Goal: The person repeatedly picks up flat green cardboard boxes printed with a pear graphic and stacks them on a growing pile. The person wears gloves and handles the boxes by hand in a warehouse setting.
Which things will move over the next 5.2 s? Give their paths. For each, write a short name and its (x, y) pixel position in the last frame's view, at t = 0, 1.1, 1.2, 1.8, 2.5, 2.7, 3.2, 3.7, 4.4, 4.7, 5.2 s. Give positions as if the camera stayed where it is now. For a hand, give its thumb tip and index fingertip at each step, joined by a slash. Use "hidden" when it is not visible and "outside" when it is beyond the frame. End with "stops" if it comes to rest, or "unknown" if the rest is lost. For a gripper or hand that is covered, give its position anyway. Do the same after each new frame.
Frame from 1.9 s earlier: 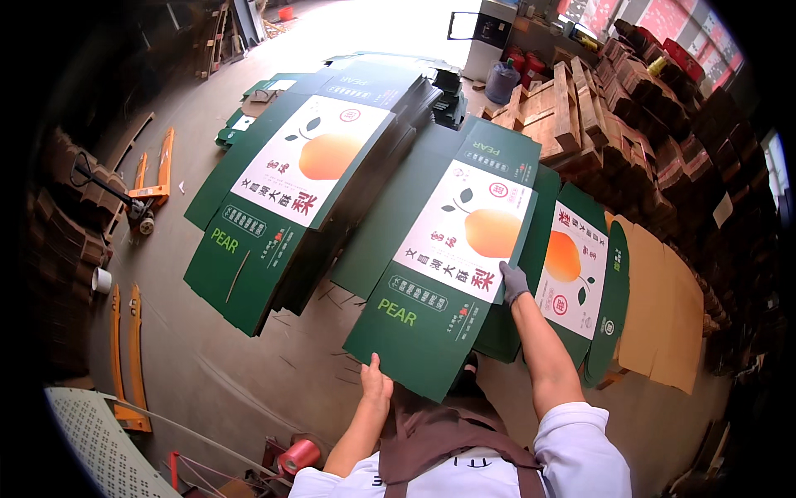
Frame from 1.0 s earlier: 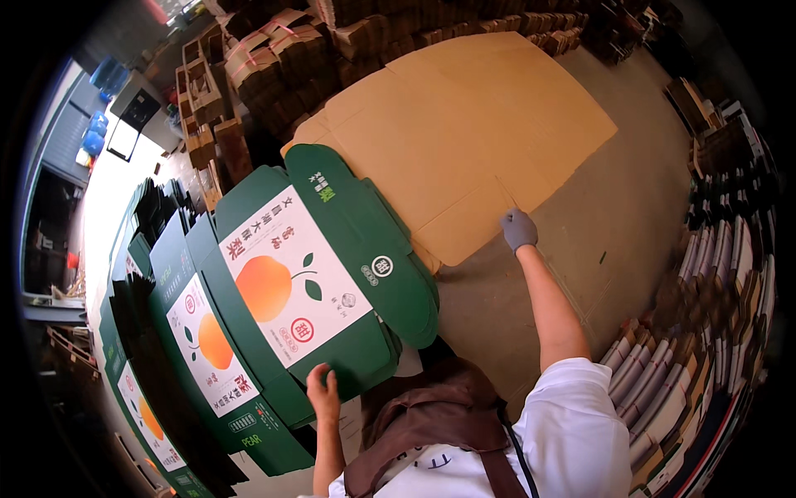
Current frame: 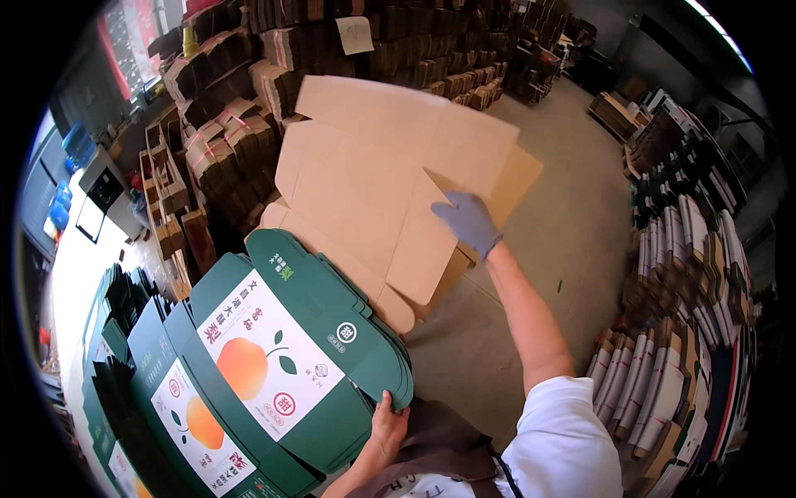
flat green pear box sheet with rounded flap: (373, 193) (225, 385) (224, 385) (228, 387) (267, 369) (273, 362) (278, 355) (279, 351) (280, 354) (273, 363) (268, 365)
left hand: (383, 393)/(387, 390) (275, 469)/(280, 469) (277, 472)/(281, 472) (278, 487)/(278, 487) (286, 478)/(267, 472) (285, 476)/(266, 467) (289, 476)/(269, 466) (290, 477)/(269, 466) (292, 477)/(271, 465) (295, 478)/(278, 468) (296, 478)/(278, 468)
right hand: (433, 210)/(445, 216) (251, 384)/(257, 372) (239, 374)/(245, 363) (180, 322)/(192, 306) (190, 298)/(199, 285) (192, 294)/(203, 279) (192, 292)/(202, 273) (193, 291)/(203, 271) (190, 294)/(201, 280) (195, 307)/(200, 279) (190, 317)/(194, 287)

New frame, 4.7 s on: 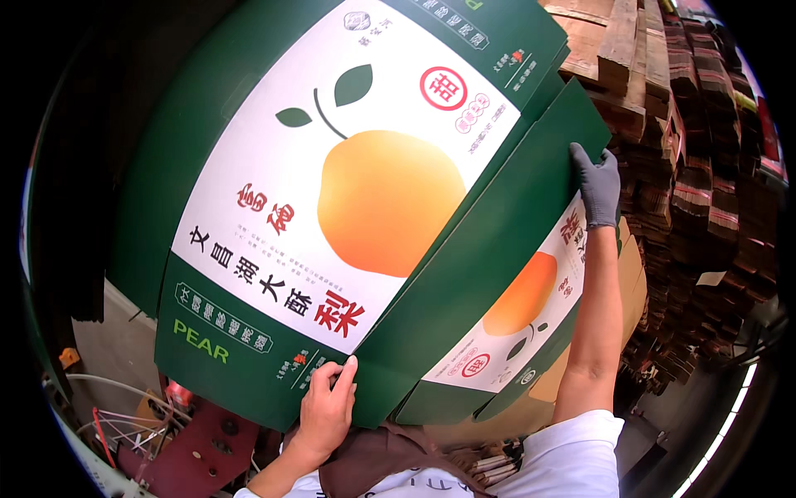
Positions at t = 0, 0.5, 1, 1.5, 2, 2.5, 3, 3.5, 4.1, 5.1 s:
flat green pear box sheet with rounded flap: (516, 305) (511, 298) (506, 299) (509, 296) (505, 291) (498, 302) (519, 290) stops
flat green box sheet with PEAR lettering: hidden hidden hidden hidden hidden hidden hidden hidden (102, 198) (344, 179)
right hand: (574, 146)/(596, 150) (564, 137)/(591, 140) (561, 136)/(588, 138) (551, 137)/(586, 127) (491, 141)/(510, 117) (467, 94)/(498, 70) (313, 277)/(333, 227) (324, 287)/(346, 237) (258, 201)/(263, 171) (507, 330)/(507, 316)

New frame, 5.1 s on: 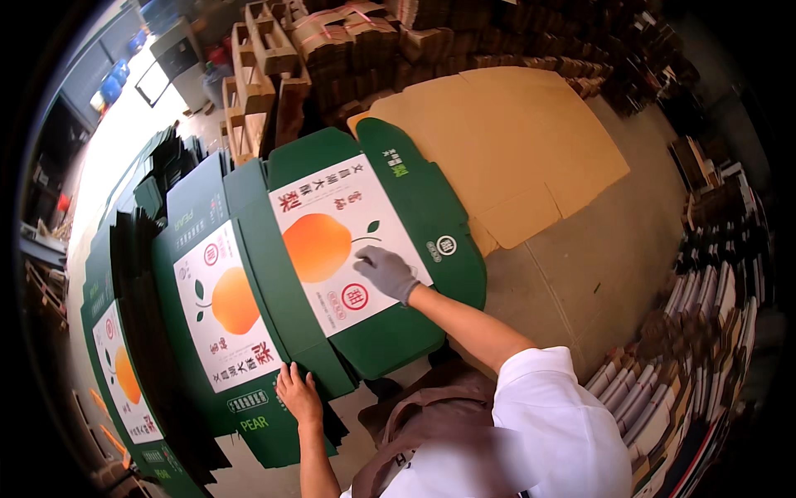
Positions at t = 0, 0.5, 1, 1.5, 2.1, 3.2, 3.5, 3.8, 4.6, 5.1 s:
flat green pear box sheet with rounded flap: (498, 149) (511, 151) (494, 150) (346, 126) (327, 242) (320, 238) (321, 245) (332, 247) (356, 243) (356, 242)
left hand: (310, 377)/(296, 364) (440, 350)/(444, 319) (440, 338)/(455, 314) (366, 312)/(372, 295) (290, 371)/(292, 372) (312, 380)/(309, 380) (322, 389)/(317, 388) (321, 386)/(317, 385) (319, 383)/(299, 362) (319, 383)/(300, 361)
right hand: (359, 265)/(364, 257) (538, 221)/(545, 226) (552, 195)/(559, 206) (440, 220)/(446, 216) (344, 360)/(347, 349) (256, 159)/(265, 157) (252, 170)/(268, 166) (260, 170)/(273, 163) (274, 154)/(287, 147) (274, 154)/(287, 146)

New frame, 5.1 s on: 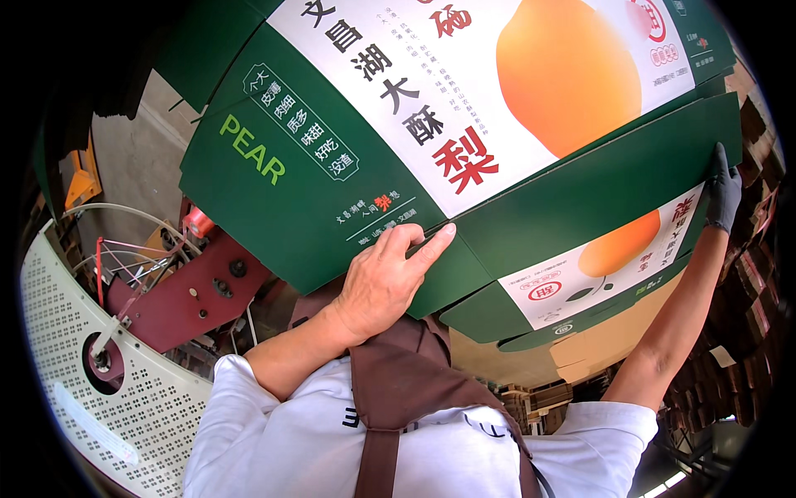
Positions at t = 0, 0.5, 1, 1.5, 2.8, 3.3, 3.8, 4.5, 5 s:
flat green box sheet with PEAR lettering: hidden hidden hidden hidden hidden hidden hidden (389, 90) (548, 33)
left hand: (414, 263)/(449, 229) (410, 265)/(440, 231) (408, 264)/(434, 231) (407, 263)/(433, 231) (420, 252)/(446, 222) (152, 82)/(113, 44) unknown
right hand: (718, 144)/(713, 149) (709, 144)/(711, 147) (703, 138)/(711, 148) (699, 133)/(715, 149) (610, 55)/(650, 49) (415, 140)/(464, 93) (421, 137)/(473, 91) (569, 191)/(568, 147) (591, 97)/(583, 91)

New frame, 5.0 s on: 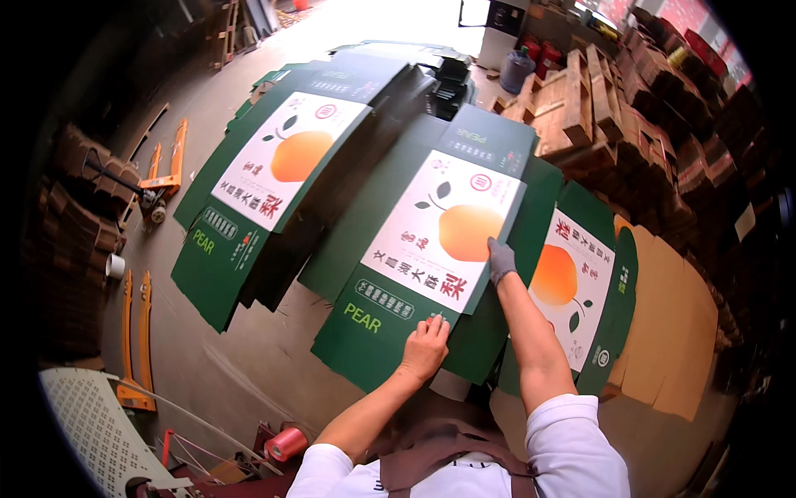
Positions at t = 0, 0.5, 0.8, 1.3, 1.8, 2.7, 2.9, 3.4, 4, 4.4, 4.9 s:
flat green pear box sheet with rounded flap: (665, 326) (665, 326) (654, 321) (660, 316) (674, 233) (543, 266) (545, 275) (551, 297) (559, 293) (565, 294) (570, 294)
left hand: (437, 342)/(442, 325) (514, 366)/(526, 347) (587, 384)/(604, 370) (595, 367)/(605, 349) (600, 281)/(604, 289) (460, 372)/(459, 374) (456, 358)/(454, 358) (457, 348)/(452, 348) (459, 347)/(453, 332) (458, 351)/(458, 327) (459, 350)/(459, 326)
right hand: (484, 239)/(484, 241) (623, 370)/(621, 372) (634, 384)/(632, 391) (661, 375)/(657, 387) (693, 345)/(696, 342) (495, 173)/(505, 158) (520, 184)/(532, 166) (549, 193)/(554, 200) (556, 183)/(556, 184) (557, 179)/(561, 182) (560, 179)/(563, 186)

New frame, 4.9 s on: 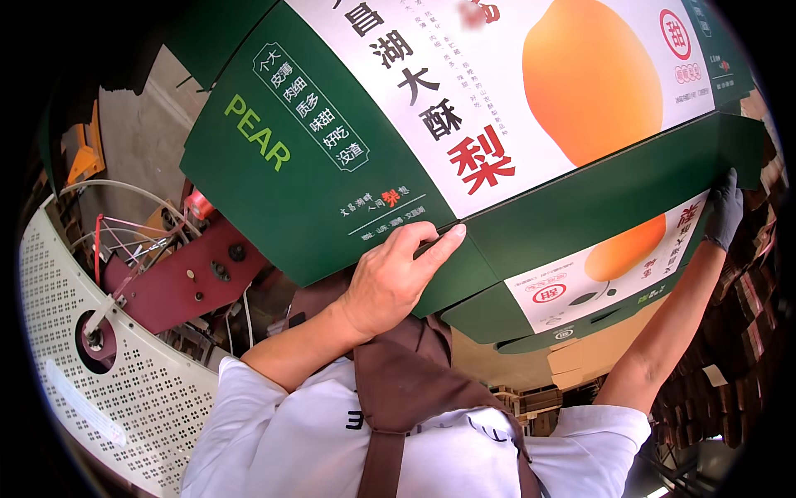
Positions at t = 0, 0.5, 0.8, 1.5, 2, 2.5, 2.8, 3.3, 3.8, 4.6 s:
flat green pear box sheet with rounded flap: (609, 261) (609, 260) (612, 261) (623, 253) (624, 252) (624, 256) (630, 262) (626, 255) (634, 264) (620, 258)
left hand: (429, 257)/(458, 230) (428, 257)/(455, 229) (426, 257)/(453, 230) (420, 255)/(442, 229) (420, 256)/(442, 229) (420, 256)/(438, 230) (479, 223)/(501, 195) (599, 159)/(634, 139) (610, 150)/(636, 132) (441, 38)/outside
right hand: (730, 171)/(721, 172) (730, 171)/(720, 171) (729, 176)/(721, 180) (717, 169)/(710, 181) (717, 168)/(710, 179) (716, 163)/(711, 180) (717, 160)/(712, 176) (724, 166)/(716, 172) (661, 107)/(686, 102) (672, 53)/(701, 57)

